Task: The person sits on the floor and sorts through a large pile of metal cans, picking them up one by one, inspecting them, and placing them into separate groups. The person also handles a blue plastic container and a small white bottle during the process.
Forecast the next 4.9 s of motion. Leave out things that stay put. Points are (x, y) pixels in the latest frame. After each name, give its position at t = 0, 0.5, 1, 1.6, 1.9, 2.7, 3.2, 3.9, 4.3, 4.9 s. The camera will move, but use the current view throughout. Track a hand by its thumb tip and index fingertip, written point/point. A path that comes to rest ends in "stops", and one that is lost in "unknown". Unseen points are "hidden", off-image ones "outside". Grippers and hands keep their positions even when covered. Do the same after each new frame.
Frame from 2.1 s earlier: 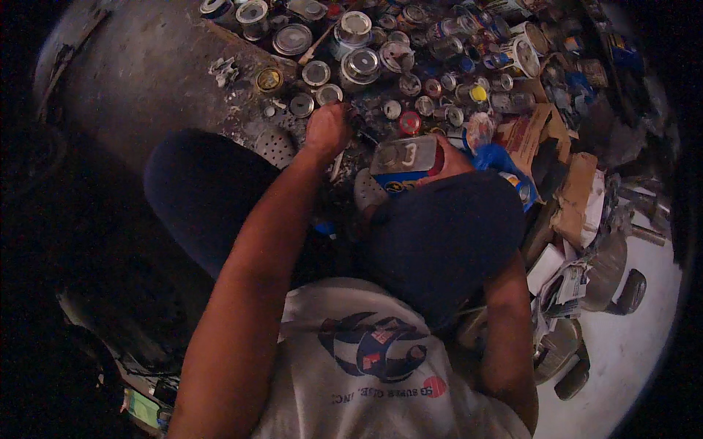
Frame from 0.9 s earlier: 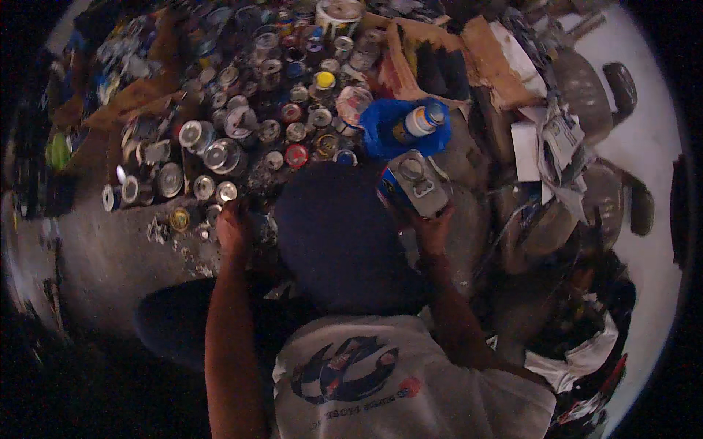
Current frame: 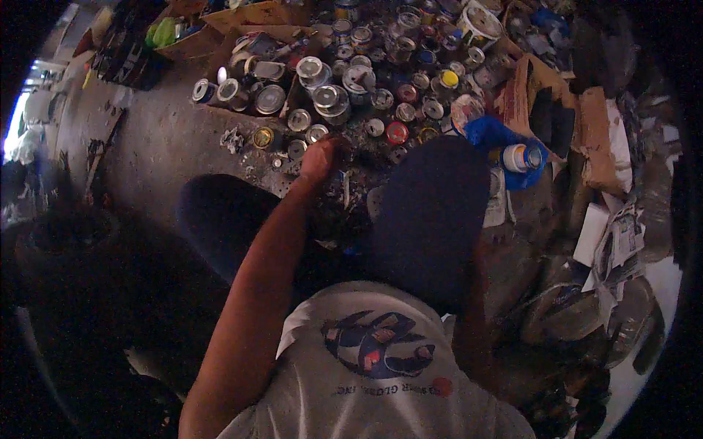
left hand: (339, 150)/(344, 142) (348, 156)/(345, 135) (224, 138)/(214, 113) (242, 140)/(239, 119) stops
right hand: (511, 232)/(532, 241) (362, 159)/(351, 138) (348, 155)/(351, 153) (346, 152)/(351, 153) (348, 150)/(352, 150) stops

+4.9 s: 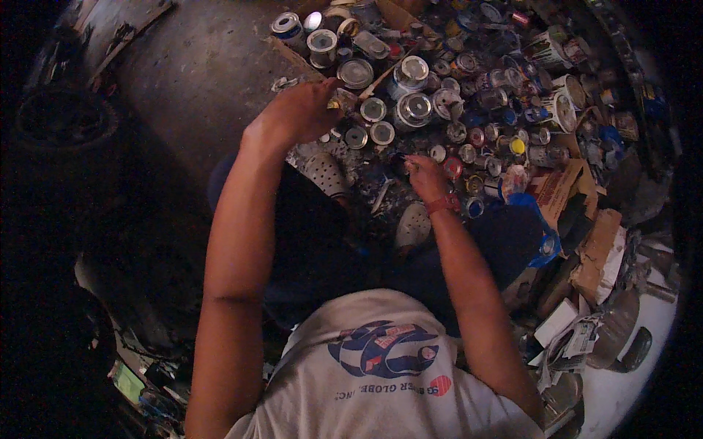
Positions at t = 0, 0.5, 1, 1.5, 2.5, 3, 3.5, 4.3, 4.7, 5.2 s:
thin stirring stick: (404, 160) (408, 160) (427, 155) hidden hidden hidden hidden (430, 157) stops
paint spray gun with gray cup: (367, 14) (367, 14) (367, 14) (367, 14) outside (358, 49) (339, 118) (366, 129) (380, 131) (391, 132)
round gray spray cup lid: hidden hidden hidden (362, 1) outside (363, 3) (348, 104) (517, 121) hidden hidden
left hand: (340, 112)/(340, 80) (340, 112)/(338, 81) (343, 124)/(351, 89) (389, 145)/(405, 112) (400, 143)/(403, 101) (371, 54)/(324, 53) (344, 150)/(328, 113) (352, 155)/(338, 115) (367, 136)/(353, 110) (374, 139)/(362, 111)
right hand: (406, 164)/(407, 160) (406, 162)/(410, 160) (445, 165)/(453, 165) (391, 28)/(402, 20) outside (362, 93)/(371, 76) (332, 124)/(345, 86) (532, 115)/(524, 108) (505, 165)/(500, 167) (496, 162)/(496, 172)

